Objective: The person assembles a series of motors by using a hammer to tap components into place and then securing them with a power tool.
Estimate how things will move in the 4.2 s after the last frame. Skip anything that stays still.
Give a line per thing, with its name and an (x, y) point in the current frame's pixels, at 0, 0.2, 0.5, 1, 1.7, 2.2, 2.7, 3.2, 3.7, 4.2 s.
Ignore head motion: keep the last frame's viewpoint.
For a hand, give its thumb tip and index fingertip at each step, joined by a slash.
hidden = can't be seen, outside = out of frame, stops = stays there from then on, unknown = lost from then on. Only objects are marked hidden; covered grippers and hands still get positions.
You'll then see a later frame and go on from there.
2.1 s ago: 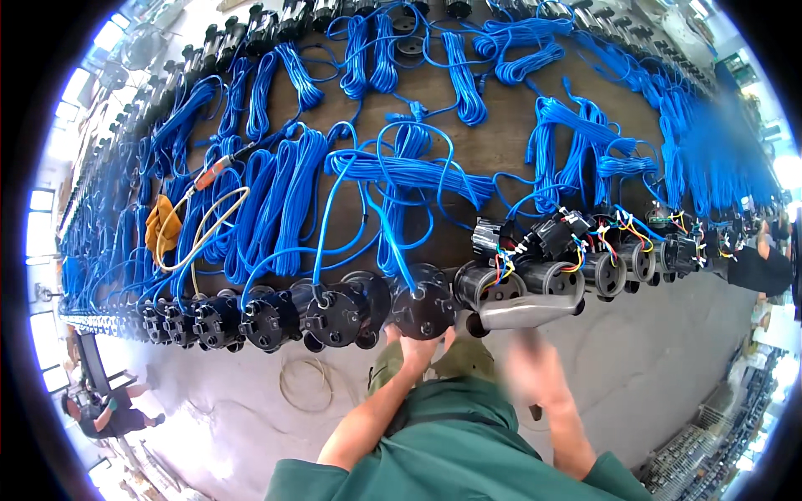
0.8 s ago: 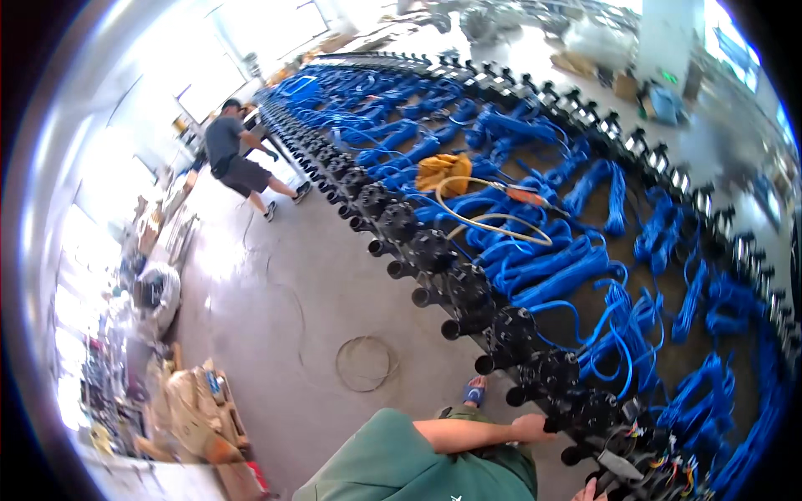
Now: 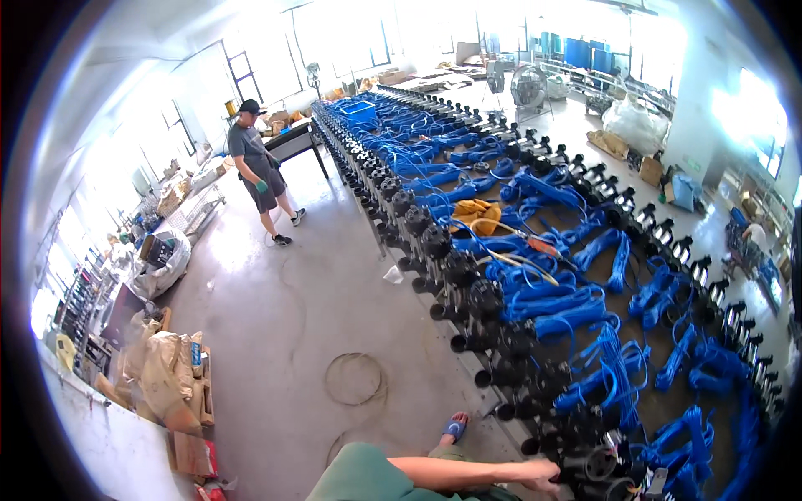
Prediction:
steel hammer with dark handle: (652, 486) outside outside outside outside stops
black motor end cap with blue cable: (615, 446) (615, 446) (615, 446) (615, 446) (649, 428) (646, 447) (641, 457) (640, 457) (614, 460) (616, 459)
left hand: (556, 490)/(549, 479) (564, 495)/(554, 490) outside (637, 429)/(629, 431) (639, 428)/(657, 405) (633, 448)/(641, 420) (623, 478)/(622, 469) (623, 477)/(619, 463) (594, 474)/(602, 458) (592, 475)/(600, 437)
right hand: (640, 495)/(650, 498) outside outside outside (673, 451)/(660, 446) (665, 428)/(650, 431) (663, 449)/(660, 429) (656, 451)/(647, 447) (642, 431)/(630, 438) (648, 436)/(635, 441)

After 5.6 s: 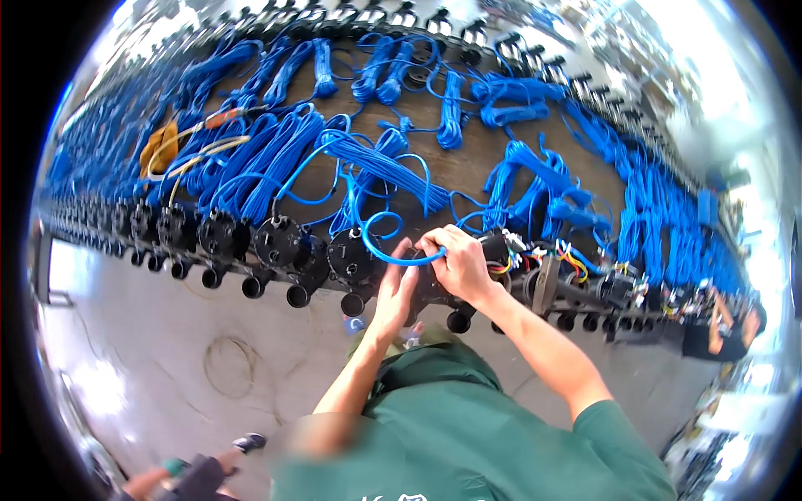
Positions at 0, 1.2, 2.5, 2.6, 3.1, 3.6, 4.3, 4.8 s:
steel hammer with dark handle: (551, 288) (544, 297) (473, 315) (476, 313) (477, 308) (497, 303) (480, 283) (495, 289)
left hand: (415, 269)/(406, 240) (431, 277)/(424, 252) (429, 281)/(421, 253) (428, 281)/(420, 253) (435, 278)/(427, 248) (437, 305)/(416, 245) stops
right hand: (424, 245)/(427, 243) (566, 301)/(567, 287) (475, 333)/(477, 335) (480, 332)/(481, 335) (477, 328)/(479, 324) (498, 322)/(498, 323) (482, 304)/(486, 301) (495, 311)/(500, 299)

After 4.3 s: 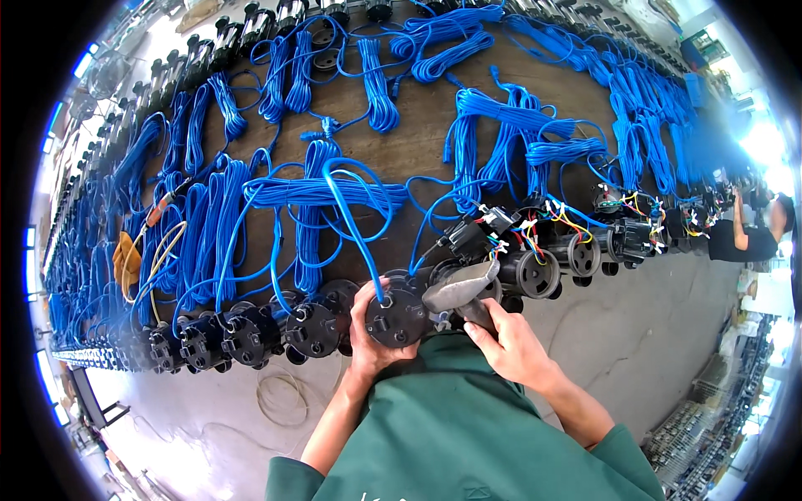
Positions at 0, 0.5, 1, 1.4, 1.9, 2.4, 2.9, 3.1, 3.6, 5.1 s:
steel hammer with dark handle: (465, 293) (481, 301) (496, 334) (498, 334) (514, 296) (416, 316) (463, 287) (506, 298) (509, 315) (471, 324)
left hand: (418, 333)/(373, 286) (422, 330)/(375, 287) (430, 329)/(382, 285) (434, 325)/(390, 276) (428, 320)/(387, 274) (430, 319)/(390, 270) (424, 320)/(386, 276) (418, 331)/(371, 299) (425, 322)/(416, 315) (425, 327)/(407, 308)
right hand: (469, 326)/(475, 317) (482, 338)/(487, 317) (474, 357)/(471, 329) (463, 363)/(460, 334) (477, 330)/(487, 313) (422, 335)/(436, 323) (470, 314)/(491, 308) (493, 331)/(500, 329) (496, 341)/(491, 344) (464, 352)/(463, 358)

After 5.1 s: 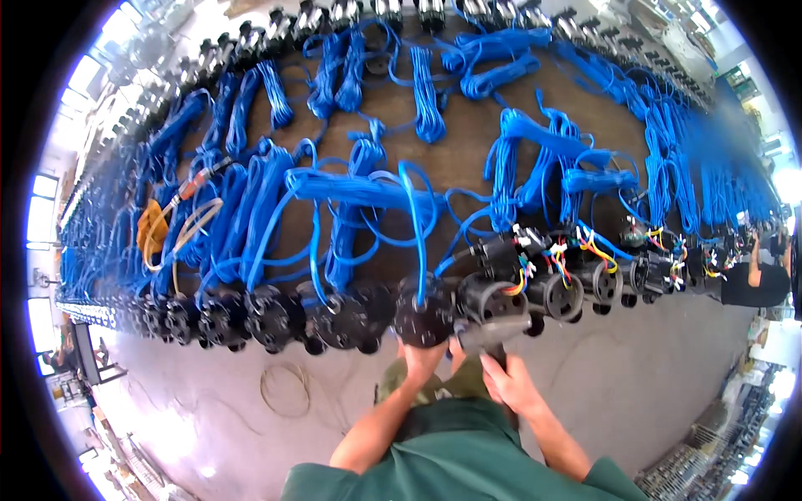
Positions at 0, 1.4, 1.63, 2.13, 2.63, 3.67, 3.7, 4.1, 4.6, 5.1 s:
steel hammer with dark handle: (493, 337) (526, 337) (543, 329) (473, 341) (488, 332) (492, 371) (492, 372) (604, 316) (603, 283) (617, 276)
black motor end cap with blue cable: (497, 253) (497, 253) (497, 253) (497, 253) (497, 253) (497, 253) (497, 253) (497, 253) (480, 246) (523, 262)
left hand: (444, 336)/(429, 315) (443, 350)/(413, 326) (427, 356)/(397, 323) (434, 327)/(404, 299) (406, 365)/(398, 366) (395, 340)/(384, 338) (395, 341)/(383, 339) (434, 382)/(429, 384) (480, 238)/(456, 243) (513, 262)/(517, 232)
right hand: (483, 363)/(481, 369) (512, 355)/(519, 365) (529, 358)/(530, 360) (453, 358)/(467, 346) (471, 359)/(484, 363) (478, 390)/(490, 393) (479, 391)/(490, 393) (597, 333)/(615, 329) (601, 310)/(615, 294) (559, 202)/(516, 224)

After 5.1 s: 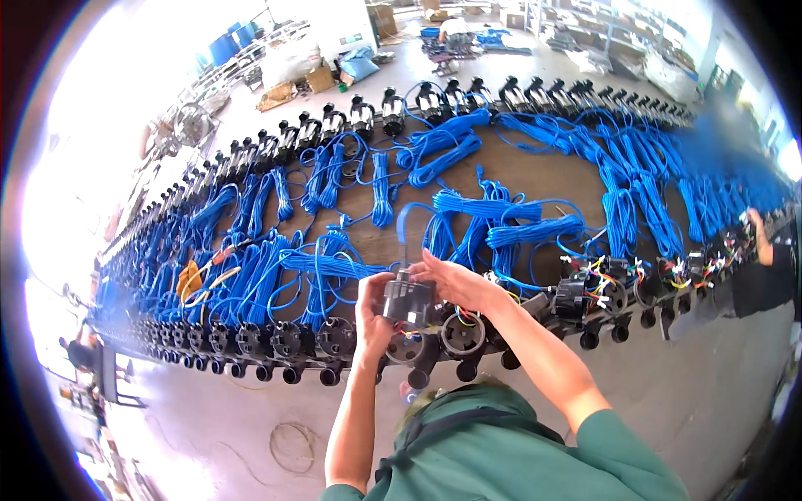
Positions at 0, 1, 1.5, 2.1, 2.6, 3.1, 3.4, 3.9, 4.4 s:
steel hammer with dark handle: (536, 308) (536, 308) (536, 308) (536, 308) (536, 308) (536, 308) (536, 308) (548, 325) (502, 359)
black motor end cap with blue cable: (409, 302) (427, 317) (430, 316) (427, 327) (418, 337) (409, 334) (411, 340) (407, 347) (406, 351)
left hand: (397, 301)/(392, 277) (426, 341)/(413, 328) (437, 346)/(404, 319) (435, 352)/(401, 321) (433, 364)/(399, 334) (406, 338)/(395, 317) (412, 338)/(402, 319) (409, 346)/(402, 324) (407, 348)/(401, 326)
right hand: (425, 251)/(407, 275) (406, 289)/(409, 302) (418, 284)/(418, 290) (411, 300)/(418, 296) (394, 315)/(402, 311) (397, 323)/(398, 314) (505, 323)/(507, 314) (551, 358)/(561, 351) (487, 377)/(493, 375)

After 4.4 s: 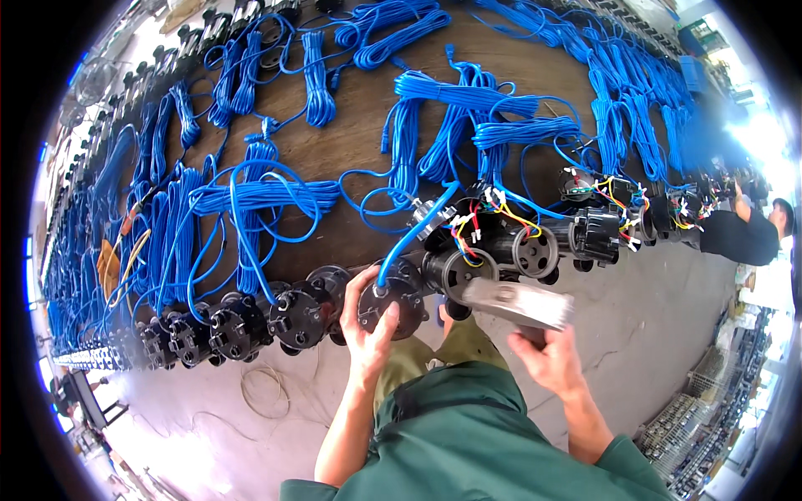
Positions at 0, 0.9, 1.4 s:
steel hammer with dark handle: (520, 307) (455, 294) (413, 310)
left hand: (396, 309)/(377, 273) (400, 306)/(380, 271) (428, 320)/(384, 266)
right hand: (510, 336)/(513, 330) (469, 334)/(483, 321) (433, 344)/(451, 329)

